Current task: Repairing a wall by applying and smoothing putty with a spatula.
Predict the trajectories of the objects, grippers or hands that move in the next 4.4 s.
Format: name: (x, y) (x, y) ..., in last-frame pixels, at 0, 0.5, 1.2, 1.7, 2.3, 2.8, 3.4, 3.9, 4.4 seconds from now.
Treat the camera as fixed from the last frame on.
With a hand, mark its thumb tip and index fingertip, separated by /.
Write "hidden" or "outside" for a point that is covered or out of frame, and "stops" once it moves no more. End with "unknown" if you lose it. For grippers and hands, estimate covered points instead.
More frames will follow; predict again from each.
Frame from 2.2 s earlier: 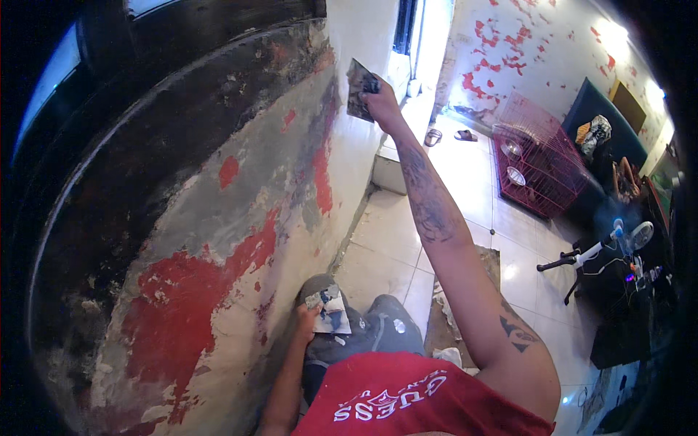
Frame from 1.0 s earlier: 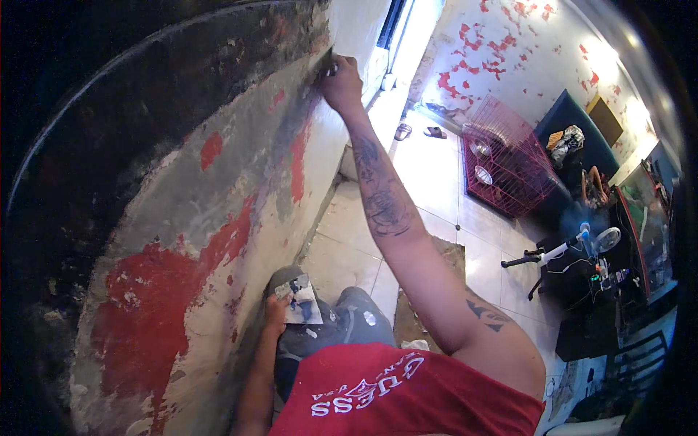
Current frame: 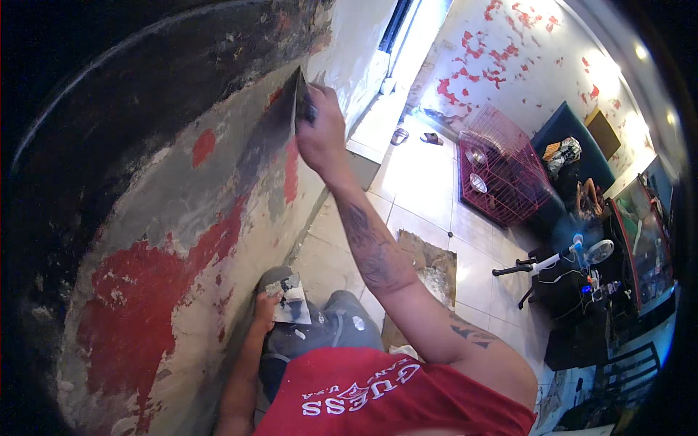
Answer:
metal putty scraper with dark grip: (303, 101) (333, 72) (340, 72) (346, 87) (333, 162) (339, 241) (329, 264) (335, 267) (347, 98)
putty-smeared metal scraper blade: (288, 300) (290, 300) (291, 298) (287, 300) (302, 297) (311, 247) (309, 254) (296, 257) (279, 318)
left hand: (281, 293)/(282, 292) (282, 294)/(284, 293) (282, 294)/(285, 291) (279, 296)/(280, 291) (284, 290)/(284, 286) (293, 238)/(293, 231) (296, 244)/(300, 250) (281, 252)/(287, 258) (267, 309)/(270, 313)
right hand: (313, 112)/(313, 85) (331, 79)/(338, 62) (341, 82)/(347, 64) (346, 93)/(351, 73) (342, 174)/(344, 137) (355, 266)/(344, 235) (349, 274)/(326, 259) (349, 266)/(332, 254) (343, 99)/(347, 82)

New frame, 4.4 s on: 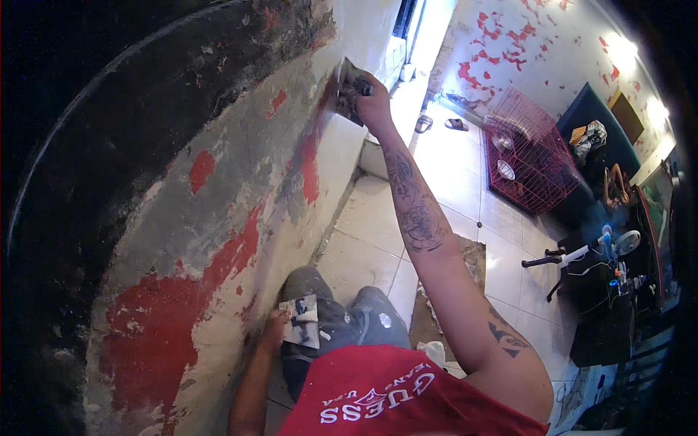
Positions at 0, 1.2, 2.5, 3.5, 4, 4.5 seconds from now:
metal putty scraper with dark grip: (351, 92) (285, 122) (317, 77) (300, 96) (335, 67) (380, 180)
putty-smeared metal scraper blade: (300, 322) (294, 325) (303, 320) (300, 322) (303, 321) (313, 300)
left hand: (287, 313)/(290, 317) (288, 312)/(293, 313) (293, 311)/(299, 312) (294, 310)/(299, 311) (292, 311)/(297, 315) (305, 293)/(308, 285)
right hand: (347, 94)/(349, 75) (304, 130)/(307, 98) (319, 92)/(322, 65) (312, 105)/(313, 78) (333, 78)/(338, 55) (392, 192)/(391, 159)

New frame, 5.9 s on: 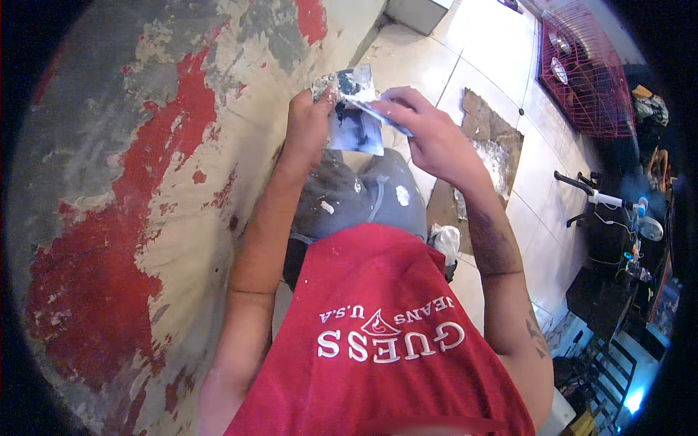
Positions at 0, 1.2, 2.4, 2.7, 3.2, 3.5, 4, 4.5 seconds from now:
metal putty scraper with dark grip: (380, 114) (444, 65) outside outside outside outside (343, 30) (417, 117)
putty-smeared metal scraper blade: (350, 110) (322, 167) (303, 200) (303, 200) (304, 201) (303, 198) (306, 192) (343, 100)
left hand: (334, 87)/(343, 91) (303, 156)/(310, 153) (290, 187)/(297, 187) (295, 186)/(303, 189) (295, 191)/(300, 190) (296, 186)/(302, 187) (295, 183)/(297, 176) (327, 101)/(325, 89)
right hand: (417, 131)/(379, 109) (453, 74)/(442, 43) outside outside outside outside (356, 46)/outside (417, 155)/(430, 96)

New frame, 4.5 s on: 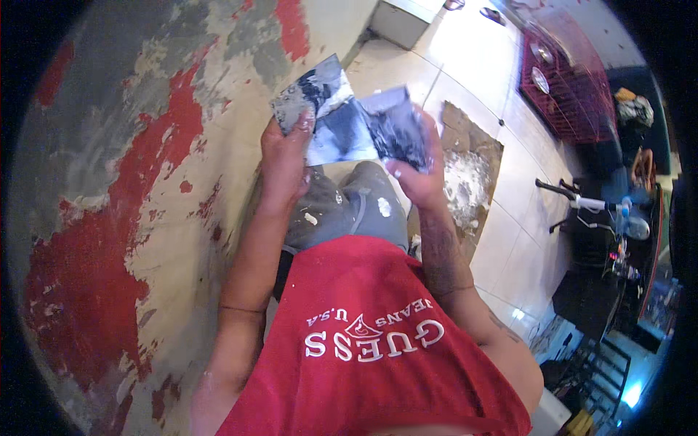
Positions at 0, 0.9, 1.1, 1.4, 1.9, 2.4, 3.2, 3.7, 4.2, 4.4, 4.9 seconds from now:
metal putty scraper with dark grip: (394, 129) (399, 123) (406, 161) (391, 173) (410, 154) (421, 148) (389, 135) (373, 156) (382, 165) (382, 128) (382, 140)
putty-smeared metal scraper blade: (325, 113) (301, 134) (327, 139) (347, 162) (360, 160) (327, 128) (328, 170) (327, 166) (325, 151) (327, 153) (309, 150)
left hand: (310, 114)/(308, 103) (285, 142)/(281, 115) (314, 142)/(316, 130) (340, 158)/(343, 145) (351, 157)/(354, 145) (313, 140)/(316, 126) (324, 149)/(329, 146) (328, 143)/(334, 144) (320, 135)/(326, 136) (314, 141)/(322, 139) (291, 139)/(296, 125)
right hand: (394, 164)/(405, 108) (407, 137)/(406, 117) (409, 147)/(403, 120) (389, 166)/(389, 140) (423, 124)/(400, 124) (430, 145)/(429, 134) (392, 124)/(394, 100) (371, 147)/(369, 128) (389, 155)/(390, 142) (400, 139)/(408, 130) (401, 156)/(380, 136)

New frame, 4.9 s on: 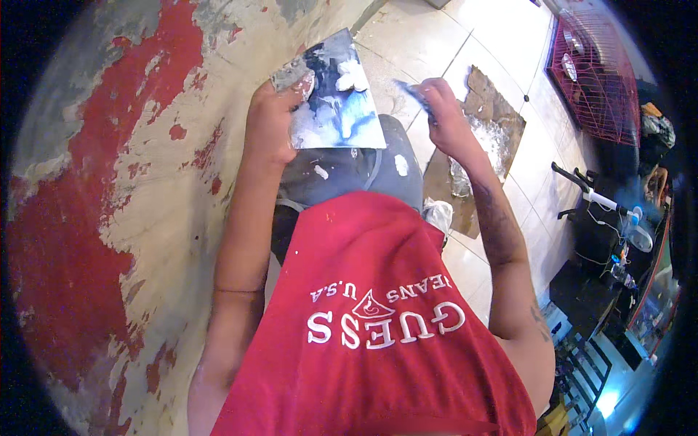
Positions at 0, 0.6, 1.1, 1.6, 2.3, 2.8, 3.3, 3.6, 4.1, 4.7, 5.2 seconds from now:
metal putty scraper with dark grip: (413, 94) (366, 119) (372, 112) (365, 126) (395, 95) (371, 144) (370, 131) (449, 20) outside outside outside
putty-smeared metal scraper blade: (332, 94) (312, 81) (315, 80) (313, 75) (329, 93) (318, 83) (301, 86) (287, 136) (277, 158) (283, 162) (290, 156)
left hand: (311, 80)/(317, 65) (304, 72)/(299, 66) (309, 76)/(304, 66) (301, 66)/(290, 56) (305, 82)/(311, 66) (307, 72)/(301, 64) (286, 72)/(285, 70) (262, 135)/(268, 120) (269, 149)/(276, 140) (278, 153)/(282, 146) (283, 151)/(287, 145)
right hand: (432, 114)/(413, 89) (399, 136)/(369, 113) (403, 132)/(368, 108) (411, 140)/(366, 125) (412, 116)/(392, 93) (407, 151)/(367, 134) (399, 134)/(367, 119) (467, 41)/(453, 3) outside outside outside

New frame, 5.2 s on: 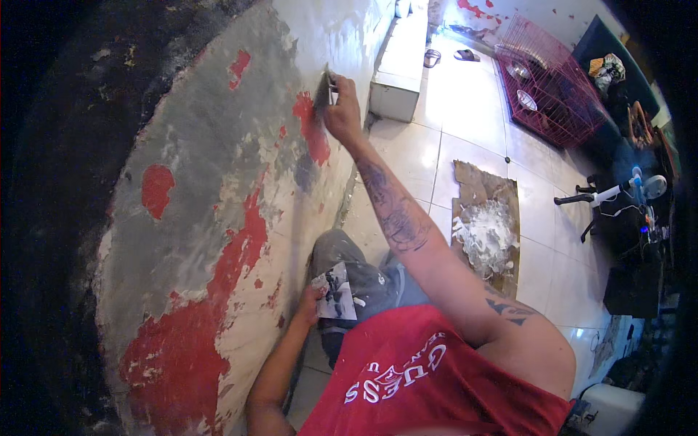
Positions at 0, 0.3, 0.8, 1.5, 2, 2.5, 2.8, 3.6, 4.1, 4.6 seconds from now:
metal putty scraper with dark grip: (327, 90) (310, 132) (324, 87) (329, 73) (363, 42) (340, 71) (330, 32) (314, 34) (374, 6) (287, 65)
right hand: (330, 100)/(331, 77) (319, 135)/(319, 103) (325, 98)/(328, 72) (325, 86)/(330, 57) (354, 57)/(355, 29) (343, 75)/(341, 45) (332, 46)/(331, 22) (320, 46)/(318, 17) (357, 16)/outside (318, 62)/(304, 28)

